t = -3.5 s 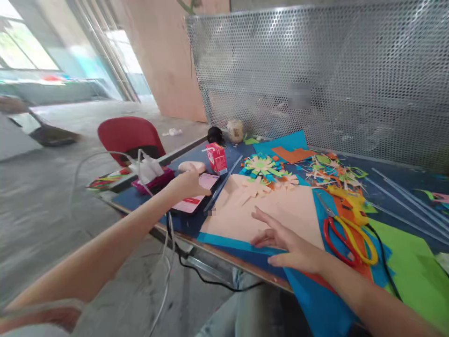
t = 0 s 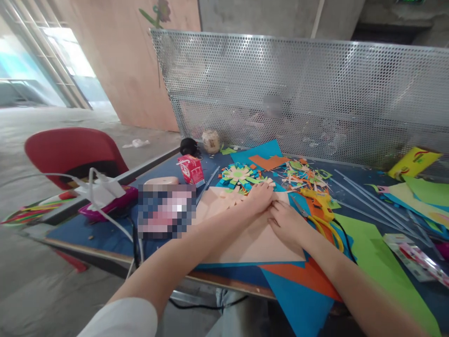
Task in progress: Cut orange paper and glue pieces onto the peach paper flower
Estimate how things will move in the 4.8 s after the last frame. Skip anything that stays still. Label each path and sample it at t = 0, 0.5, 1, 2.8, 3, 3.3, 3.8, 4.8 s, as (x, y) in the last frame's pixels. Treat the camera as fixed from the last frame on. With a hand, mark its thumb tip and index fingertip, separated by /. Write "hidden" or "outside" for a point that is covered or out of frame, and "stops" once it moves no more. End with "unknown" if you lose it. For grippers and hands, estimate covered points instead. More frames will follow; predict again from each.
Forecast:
left hand: (271, 193)/(272, 189) (271, 196)/(273, 193) (272, 205)/(278, 198) (262, 189)/(262, 179) (250, 185)/(249, 183) (262, 198)/(262, 205) (262, 193)/(259, 199) (264, 198)/(257, 193)
right hand: (269, 218)/(267, 212) (272, 219)/(269, 205) (276, 220)/(272, 217) (279, 200)/(285, 206) (276, 200)/(280, 203) (279, 197)/(281, 201) (276, 199)/(278, 200) (277, 197)/(277, 199)

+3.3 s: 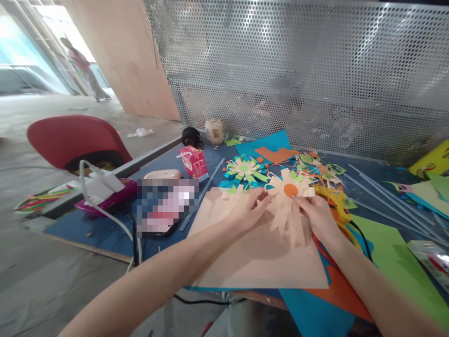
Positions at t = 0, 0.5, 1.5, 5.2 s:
peach paper flower with orange center: (290, 198) (286, 199) (279, 199) (281, 200)
left hand: (272, 197)/(271, 203) (272, 191)/(268, 197) (275, 197)/(266, 191) (272, 199)/(266, 193)
right hand: (291, 197)/(293, 200) (288, 199)/(289, 199) (289, 197)/(289, 198) (351, 154)/(305, 147)

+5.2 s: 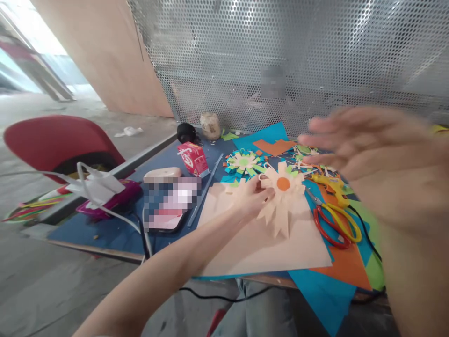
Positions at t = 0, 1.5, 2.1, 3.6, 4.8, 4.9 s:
peach paper flower with orange center: (283, 191) (287, 202) stops
notched orange paper piece: (274, 148) (280, 148) (288, 136) (276, 177) (266, 163) (266, 163)
scissors with red and yellow handles: (333, 219) (333, 219) (333, 219) (329, 217) (356, 191) (356, 191)
left hand: (275, 190)/(268, 185) (275, 161)/(272, 151) (273, 139)/(271, 141) (268, 180)/(261, 167) (254, 168)/(250, 160) (254, 169)/(250, 160)
right hand: (355, 141)/(309, 137) (295, 195)/(296, 192) (293, 184)/(293, 187) (332, 223)/(335, 222) (349, 196)/(354, 189) (350, 193)/(351, 184)

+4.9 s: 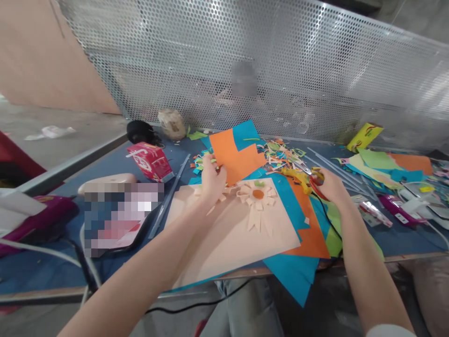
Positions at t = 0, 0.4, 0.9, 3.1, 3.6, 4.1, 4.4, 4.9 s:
notched orange paper piece: (235, 160) (235, 161) (237, 161) (240, 161) (243, 159) (226, 148) (223, 142) (239, 149)
scissors with red and yellow handles: (315, 179) (314, 185) (305, 185) hidden (339, 213) (278, 192) (279, 196) (277, 198)
left hand: (224, 167)/(220, 158) (224, 167)/(219, 158) (225, 167)/(221, 158) (227, 167)/(222, 158) (228, 164)/(224, 156) (213, 156)/(208, 154) (210, 152)/(201, 153) (224, 158)/(217, 154)
right hand: (312, 181)/(313, 174) (311, 184)/(311, 179) (304, 189)/(307, 185) unknown

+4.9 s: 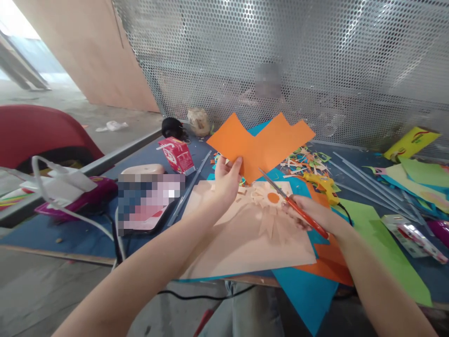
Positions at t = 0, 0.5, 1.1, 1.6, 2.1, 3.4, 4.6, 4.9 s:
notched orange paper piece: (258, 149) (262, 146) (250, 151) (249, 154) (264, 160) (246, 136) (274, 149) (274, 148)
scissors with red and yellow handles: (294, 205) (294, 203) (295, 200) (295, 198) (308, 182) (298, 191) (296, 202) (297, 201)
left hand: (242, 157)/(236, 153) (245, 158)/(239, 154) (247, 158)/(244, 154) (248, 159)/(239, 153) (255, 170)/(248, 159) (237, 156)/(234, 158) (253, 163)/(250, 162) (256, 164)/(251, 163)
right hand: (280, 208)/(287, 211) (280, 204)/(287, 209) (281, 204)/(287, 204) (281, 203)/(289, 202) (293, 179)/(295, 184) (282, 197)/(295, 195) (287, 206)/(289, 202) (287, 205)/(293, 206)

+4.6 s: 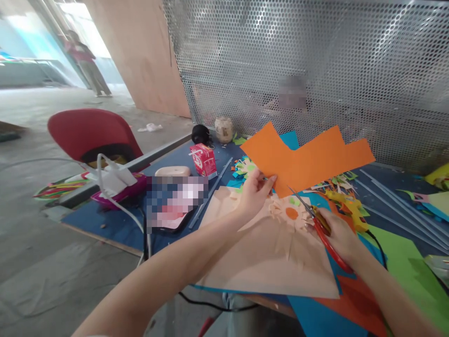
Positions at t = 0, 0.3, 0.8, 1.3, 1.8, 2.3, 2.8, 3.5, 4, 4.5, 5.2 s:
right hand: (307, 225)/(310, 220) (307, 224)/(313, 225) (306, 224)/(315, 228) (306, 225)/(314, 228) (305, 226)/(318, 232) (306, 227)/(313, 228) stops

